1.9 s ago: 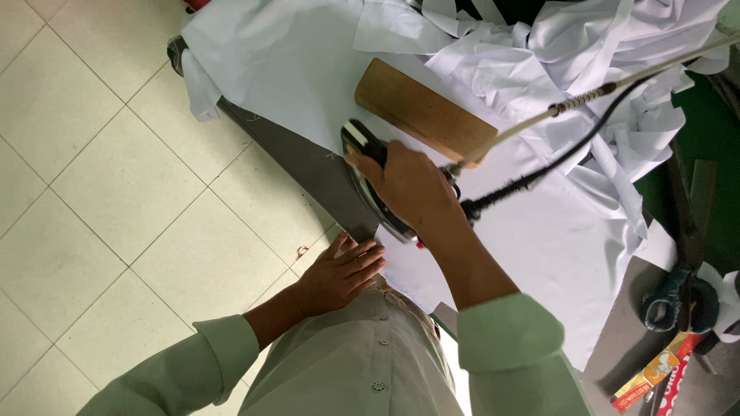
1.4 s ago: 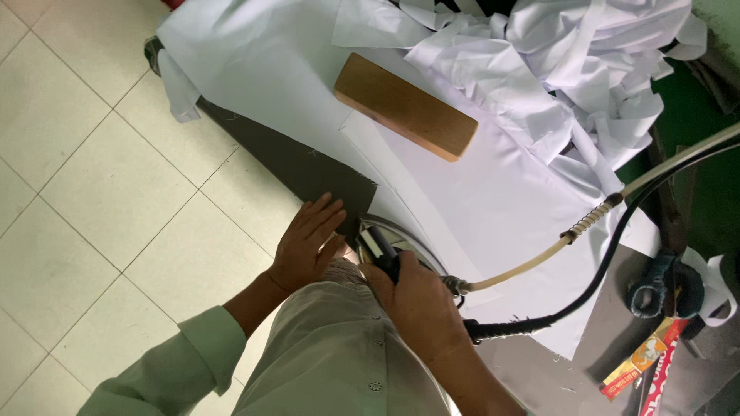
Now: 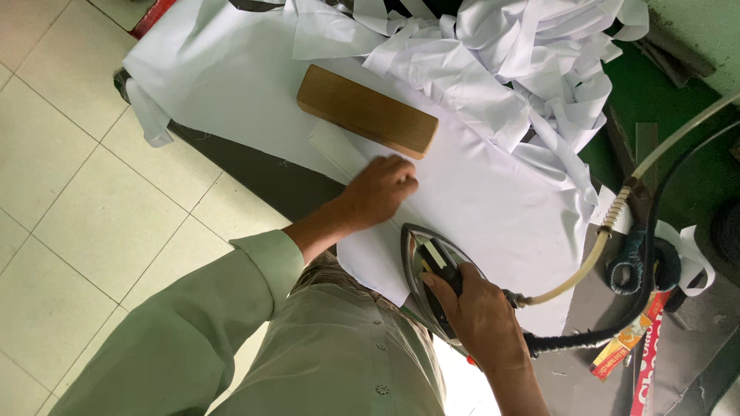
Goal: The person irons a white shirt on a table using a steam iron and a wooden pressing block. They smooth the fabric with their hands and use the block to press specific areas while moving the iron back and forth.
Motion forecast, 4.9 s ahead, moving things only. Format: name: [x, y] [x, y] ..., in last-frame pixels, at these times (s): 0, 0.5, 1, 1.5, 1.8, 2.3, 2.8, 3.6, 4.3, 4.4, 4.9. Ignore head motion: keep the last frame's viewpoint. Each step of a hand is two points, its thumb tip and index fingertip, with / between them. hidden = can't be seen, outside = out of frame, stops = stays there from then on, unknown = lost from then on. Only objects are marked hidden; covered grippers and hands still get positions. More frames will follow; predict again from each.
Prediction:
black steam iron: [451, 289] [409, 233] [362, 165] [340, 141] [326, 129] [307, 122] [346, 177] [458, 278] [496, 320] [499, 325] [556, 371]
wooden pressing block: [367, 111] [343, 71] [318, 53] [318, 53] [318, 53] [318, 53] [326, 57] [283, 87] [398, 248] [410, 257] [462, 269]
left hand: [397, 188]/[403, 190] [354, 95]/[364, 53] [298, 150]/[305, 138] [299, 153]/[307, 143] [292, 150]/[269, 120] [280, 150]/[260, 121] [333, 82]/[333, 39] [294, 116]/[292, 62] [386, 275]/[428, 254] [394, 283]/[441, 264] [451, 293]/[495, 271]
right hand: [426, 276]/[457, 293] [385, 209]/[418, 232] [331, 132]/[374, 154] [307, 99]/[353, 125] [286, 87]/[337, 113] [263, 84]/[314, 106] [303, 147]/[343, 168] [450, 250]/[466, 278] [497, 293]/[503, 310] [505, 298]/[510, 316] [580, 335]/[564, 372]

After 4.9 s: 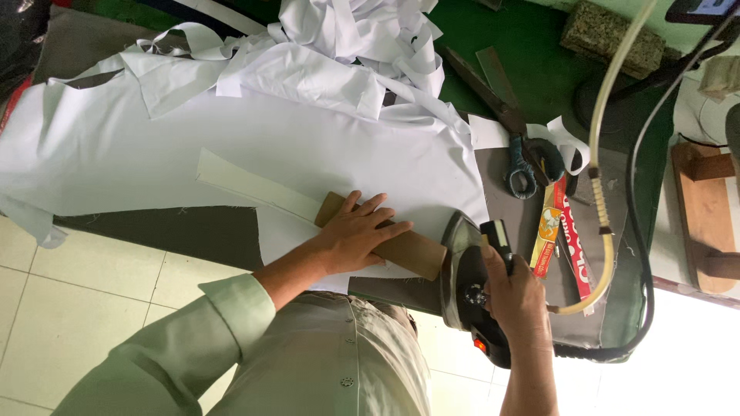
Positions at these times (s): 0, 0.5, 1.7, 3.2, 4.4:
black steam iron: [483, 287] [490, 289] [392, 238] [218, 181] [289, 203]
wooden pressing block: [380, 236] [384, 259] [239, 142] [117, 115] [126, 142]
left hand: [383, 262]/[409, 225] [381, 288]/[414, 250] [261, 165]/[258, 114] [146, 123]/[114, 85] [150, 163]/[135, 118]
right hand: [488, 246]/[493, 285] [500, 248]/[503, 291] [346, 226]/[381, 233] [123, 153]/[176, 165] [215, 163]/[265, 182]

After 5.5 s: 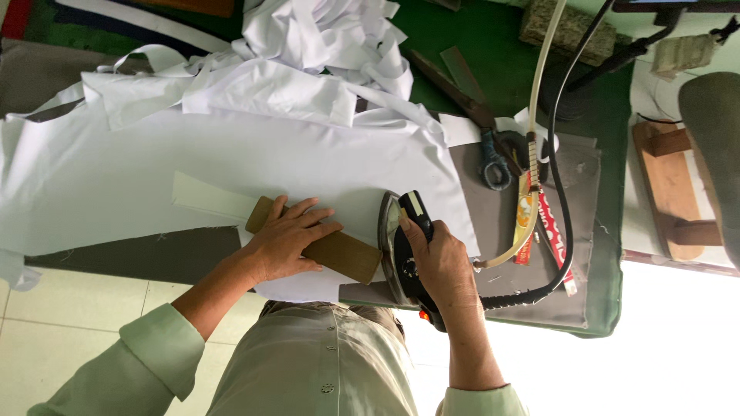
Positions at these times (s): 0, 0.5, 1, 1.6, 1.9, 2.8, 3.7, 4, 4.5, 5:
black steam iron: [414, 254] [417, 242] [427, 245] [427, 245] [418, 244] [480, 270] [497, 279] [501, 278] [433, 267] [337, 235]
wooden pressing block: [314, 239] [314, 237] [311, 239] [315, 239] [317, 239] [377, 252] [271, 217] [345, 248] [174, 189] [86, 136]
left hand: [320, 269]/[339, 226] [325, 268]/[341, 224] [323, 268]/[338, 223] [324, 269]/[338, 224] [324, 266]/[340, 226] [380, 282]/[400, 241] [288, 244]/[291, 199] [347, 277]/[364, 233] [192, 207]/[173, 164] [121, 125]/[93, 90]
right hand: [406, 218]/[424, 241] [432, 215]/[460, 198] [533, 234]/[554, 219] [612, 217]/[622, 216] [409, 240]/[433, 219] [472, 253]/[494, 263] [495, 259]/[509, 280] [495, 258]/[510, 283] [418, 262]/[438, 256] [314, 227]/[346, 226]

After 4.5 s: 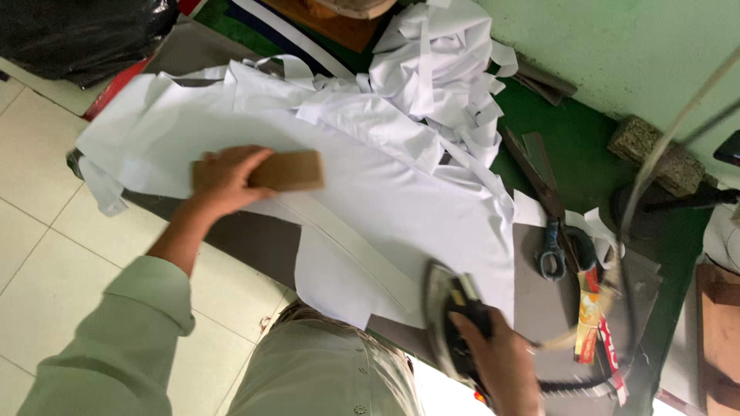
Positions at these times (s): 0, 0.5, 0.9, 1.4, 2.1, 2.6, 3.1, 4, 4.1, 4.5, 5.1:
black steam iron: [465, 329] [387, 264] [407, 284] [406, 287] [422, 295] [456, 306] [513, 339] stops
wooden pressing block: [259, 173] [209, 106] stops
white collar interfacing strip: hidden hidden hidden hidden [354, 82] [264, 115] [319, 177] [310, 174] [333, 184] [359, 200] [359, 199]
left hand: [272, 194]/[271, 154] [244, 108]/[236, 75] [390, 97]/[388, 106] [505, 198]/[495, 195] [293, 48]/[294, 38] [321, 189]/[331, 188] [324, 255]/[332, 251] [269, 124]/[282, 121] [276, 105]/[279, 105] [301, 148]/[295, 137] [356, 243]/[373, 219]
right hand: [456, 319]/[475, 321] [374, 252]/[400, 261] [397, 275]/[422, 290] [378, 284]/[407, 290] [389, 297]/[417, 301] [460, 284]/[475, 314] [392, 283]/[404, 260] [340, 253]/[351, 241] [379, 254]/[386, 248] [421, 258]/[438, 251] [369, 254]/[404, 248]

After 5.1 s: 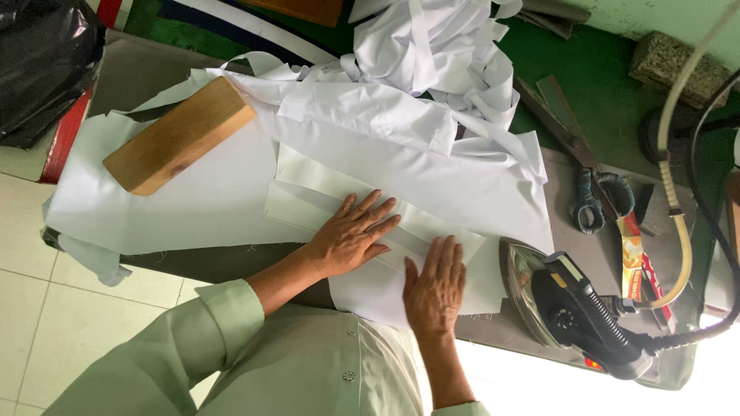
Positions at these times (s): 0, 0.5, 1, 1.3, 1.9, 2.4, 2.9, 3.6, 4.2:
white collar interfacing strip: [379, 201] [384, 203] [388, 207] [385, 206] [385, 206] [389, 206] [391, 215] [396, 217] [390, 202]
left hand: [388, 248]/[399, 219] [383, 250]/[393, 218] [318, 212]/[301, 166] [270, 198]/[231, 166] [349, 218]/[343, 176] [386, 219]/[390, 198] [351, 197]/[356, 197] [306, 170]/[307, 167] [339, 199]/[345, 165]
right hand: [405, 258]/[438, 240] [419, 259]/[448, 243] [396, 267]/[437, 237] [396, 268]/[436, 237] [397, 267]/[435, 237] [420, 252]/[430, 246] [473, 260]/[476, 257] [472, 264]/[479, 267] [428, 264]/[447, 248]

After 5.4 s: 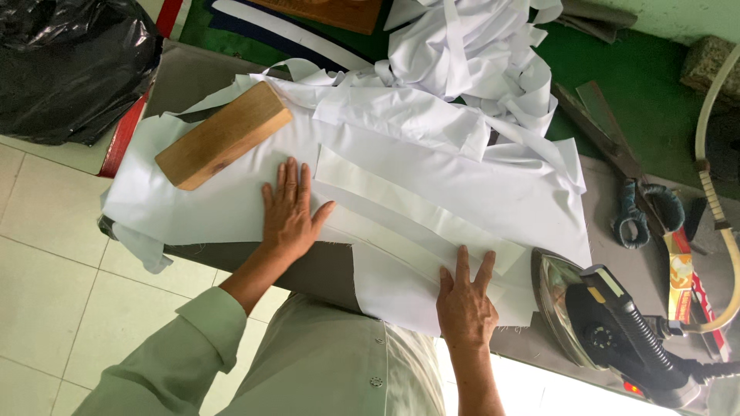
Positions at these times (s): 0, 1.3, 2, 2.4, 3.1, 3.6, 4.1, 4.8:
black steam iron: [607, 328] [607, 328] [571, 307] [539, 295] [529, 293] [507, 269] [481, 247] [493, 249]
left hand: [333, 204]/[306, 165] [447, 269]/[450, 234] [445, 267]/[448, 234] [448, 276]/[453, 237] [456, 282]/[467, 234] [440, 262]/[441, 211] [419, 244]/[416, 193] [422, 245]/[416, 198]
right hand: [446, 270]/[465, 248] [535, 287]/[559, 271] [563, 295]/[586, 305] [531, 283]/[557, 292] [524, 283]/[550, 292] [504, 271]/[525, 264] [480, 243]/[492, 244] [483, 242]/[506, 238]

